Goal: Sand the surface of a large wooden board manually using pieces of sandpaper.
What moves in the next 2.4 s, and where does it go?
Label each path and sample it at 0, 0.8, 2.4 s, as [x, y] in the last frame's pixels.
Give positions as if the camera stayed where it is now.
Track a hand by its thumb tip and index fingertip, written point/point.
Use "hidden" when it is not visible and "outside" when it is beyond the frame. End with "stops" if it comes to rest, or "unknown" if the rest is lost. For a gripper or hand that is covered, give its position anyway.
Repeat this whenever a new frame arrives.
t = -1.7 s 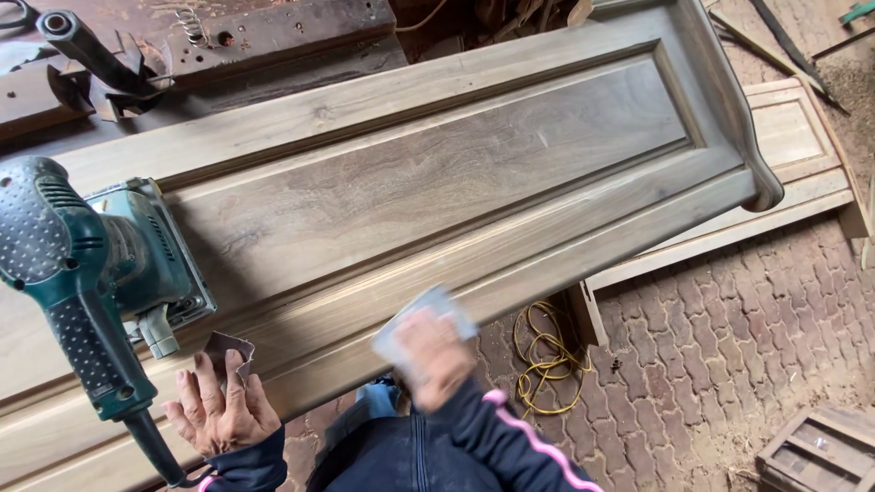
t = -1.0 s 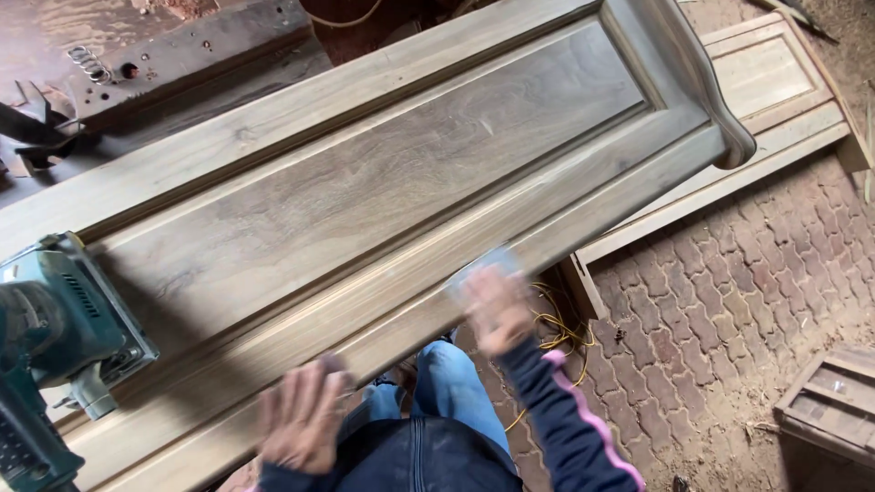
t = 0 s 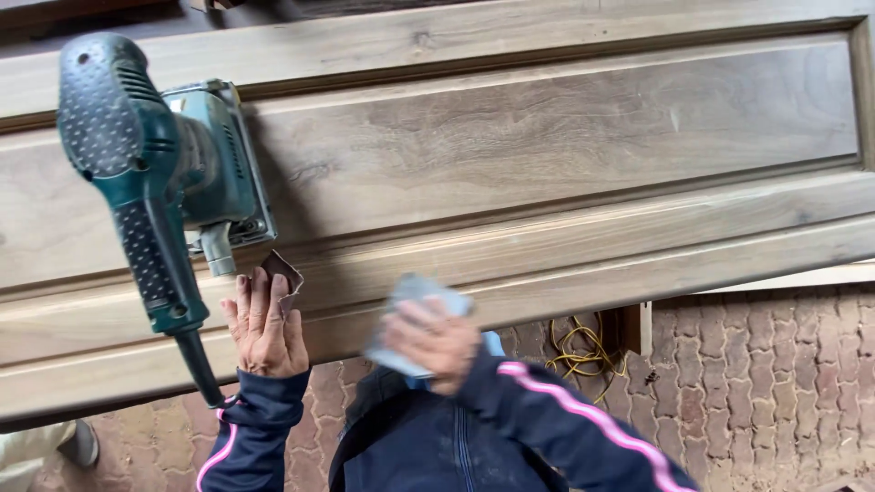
light blue-gray sandpaper sheet: [417, 325] [597, 307] [511, 308]
small folded brown sandpaper: [279, 277] [280, 280] [421, 270]
left hand: [291, 313]/[276, 278] [294, 313]/[277, 281] [421, 303]/[425, 272]
right hand: [432, 369]/[388, 334] [564, 329]/[563, 305] [524, 319]/[523, 290]

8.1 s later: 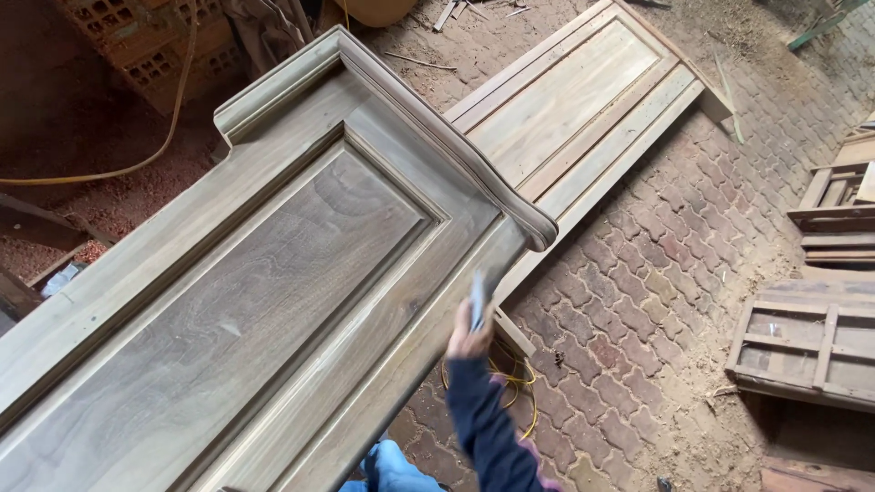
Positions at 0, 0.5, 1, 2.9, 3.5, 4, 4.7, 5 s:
light blue-gray sandpaper sheet: [481, 298] [535, 305] [360, 415] [459, 205] [451, 180] [388, 132] [312, 298] [376, 178]
small folded brown sandpaper: hidden hidden [254, 487] [312, 405] [309, 408] [309, 395] stops
right hand: [472, 300]/[493, 298] [527, 311]/[537, 288] [362, 442]/[336, 413] [451, 217]/[443, 191] [448, 195]/[424, 167] [390, 155]/[368, 129] [338, 310]/[292, 287] [356, 205]/[340, 176]

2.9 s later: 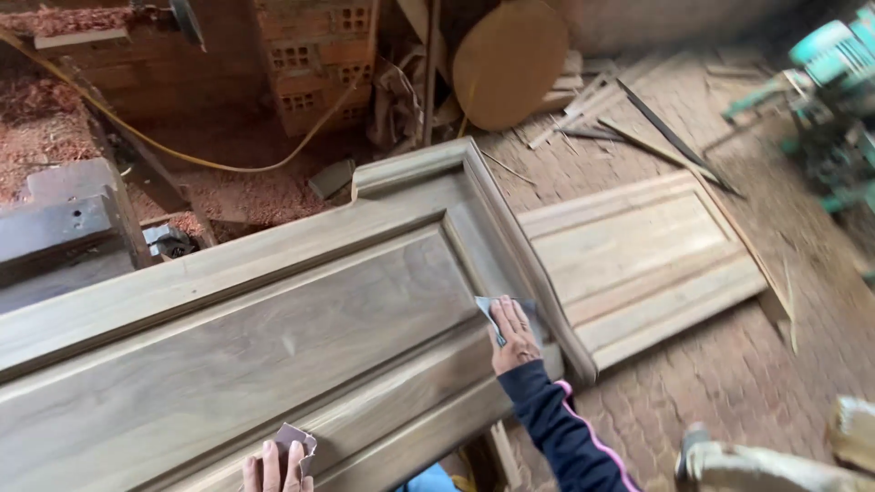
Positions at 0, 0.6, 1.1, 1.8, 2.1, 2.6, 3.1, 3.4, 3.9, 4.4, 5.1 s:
light blue-gray sandpaper sheet: [503, 317] [505, 293] [467, 232] [345, 346] [442, 265] [436, 262] [387, 283] [338, 351] [352, 281] [438, 271] [334, 349]
small folded brown sandpaper: [293, 446] [291, 447] [303, 437] [303, 432] [306, 433] [308, 430] [169, 483] outside [57, 423] [45, 421] outside
left hand: [309, 465]/[299, 453] [303, 471]/[289, 447] [322, 466]/[303, 438] [324, 459]/[304, 432] [325, 462]/[305, 434] [327, 459]/[308, 431] outside/[158, 480] [29, 484]/outside [88, 447]/[63, 415] [79, 447]/[55, 415] outside
right hand: [492, 324]/[494, 300] [497, 305]/[487, 273] [461, 250]/[453, 224] [361, 366]/[335, 329] [415, 280]/[413, 252] [416, 276]/[413, 246] [378, 304]/[374, 282] [327, 376]/[320, 341] [334, 301]/[342, 262] [406, 290]/[415, 261] [325, 375]/[313, 348]

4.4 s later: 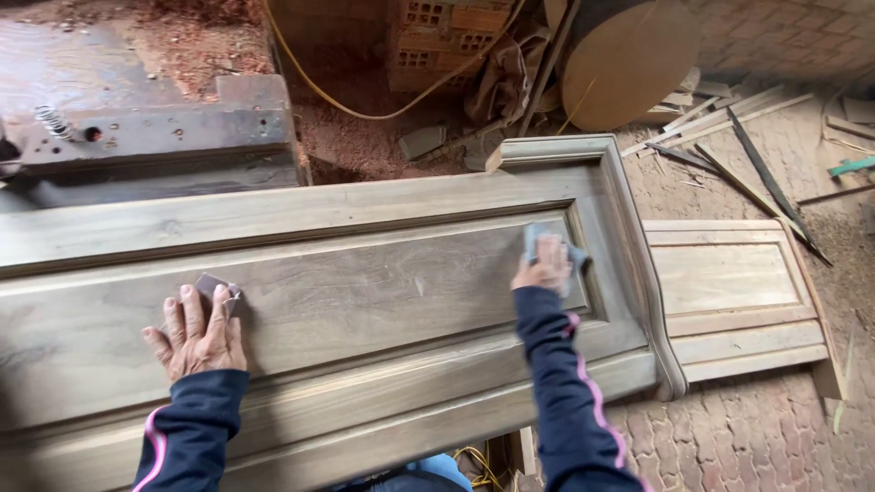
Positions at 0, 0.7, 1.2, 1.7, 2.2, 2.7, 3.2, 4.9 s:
light blue-gray sandpaper sheet: [551, 251] [446, 299] [346, 330] [109, 294] [301, 278] [381, 271] [188, 270] outside
small folded brown sandpaper: [216, 294] [158, 445] [78, 443] [78, 441] [68, 443] [76, 442] [75, 446] outside
left hand: [236, 323]/[224, 291] [185, 463]/[150, 445] [127, 445]/[76, 438] [126, 444]/[73, 438] [118, 446]/[65, 441] [124, 446]/[78, 439] [120, 449]/[76, 443] outside
right hand: [513, 262]/[531, 237] [430, 319]/[427, 293] [360, 352]/[324, 338] [158, 309]/[100, 309] [321, 292]/[283, 284] [388, 289]/[359, 274] [231, 301]/[177, 276] outside

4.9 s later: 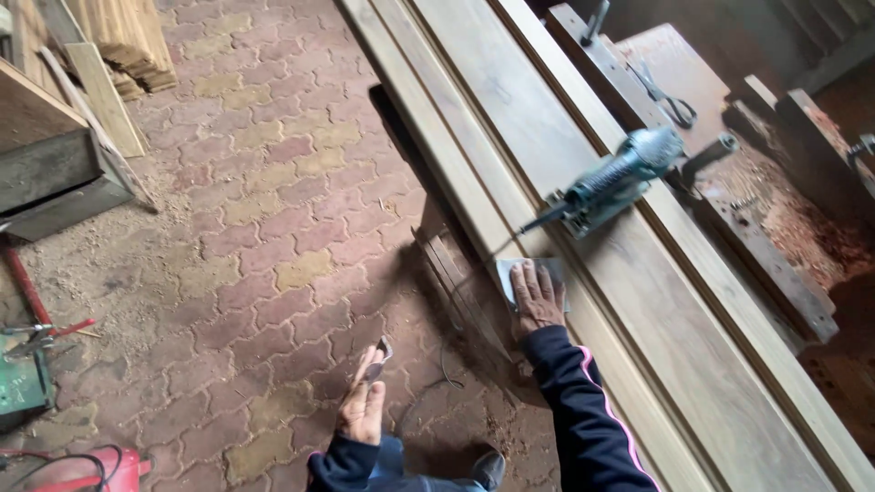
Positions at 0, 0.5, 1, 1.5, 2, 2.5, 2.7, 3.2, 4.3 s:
light blue-gray sandpaper sheet: [532, 283] [489, 294] [455, 188] [402, 109] [344, 13] [382, 72] [348, 15] [349, 19] outside
small folded brown sandpaper: [379, 357] [362, 209] [348, 94] [338, 2] outside outside outside outside outside
right hand: [523, 323]/[520, 278] [494, 317]/[490, 287] [446, 206]/[434, 177] [401, 123]/[386, 97] [340, 31]/[329, 8] [377, 84]/[366, 66] [339, 24]/[326, 4] [341, 29]/[329, 8] [328, 8]/outside

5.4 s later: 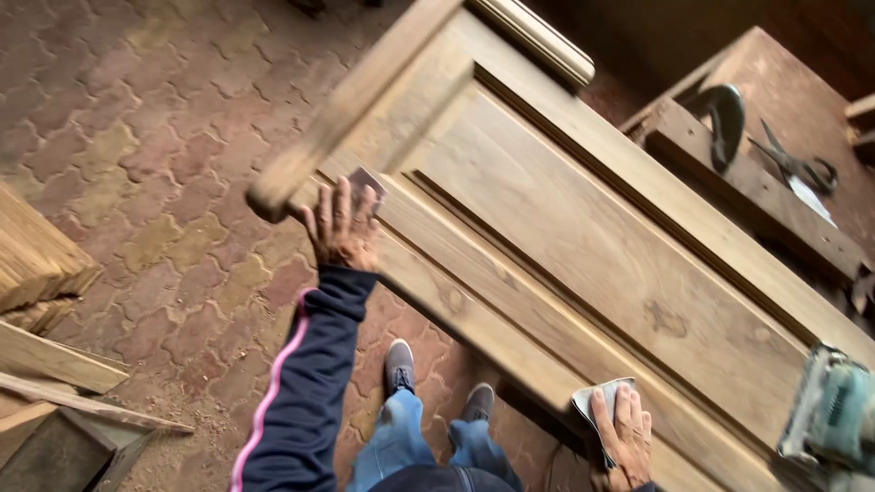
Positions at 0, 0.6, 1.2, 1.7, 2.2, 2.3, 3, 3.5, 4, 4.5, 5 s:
light blue-gray sandpaper sheet: [604, 407] [502, 314] [555, 363] [571, 373] [577, 376] [613, 395] outside outside [747, 481] outside outside
small folded brown sandpaper: [364, 190] [359, 196] [372, 205] [442, 244] [452, 252] [450, 252] [439, 245] [437, 243] [593, 369] [664, 407] [668, 408]
teal electric sander: [837, 410] [837, 410] [837, 410] [837, 410] [837, 410] [837, 410] [837, 410] [837, 410] [837, 410] outside outside
left hand: [374, 220]/[367, 187] [371, 227]/[364, 195] [381, 237]/[380, 205] [440, 270]/[443, 242] [449, 281]/[452, 255] [447, 281]/[450, 257] [433, 275]/[438, 254] [429, 274]/[432, 252] [571, 389]/[598, 369] [643, 430]/[671, 412] [647, 432]/[674, 413]
right hand: [577, 435]/[582, 388] [498, 336]/[482, 295] [550, 382]/[551, 345] [567, 410]/[588, 365] [560, 408]/[575, 364] [600, 422]/[612, 382] outside outside [723, 486]/[727, 467] outside outside

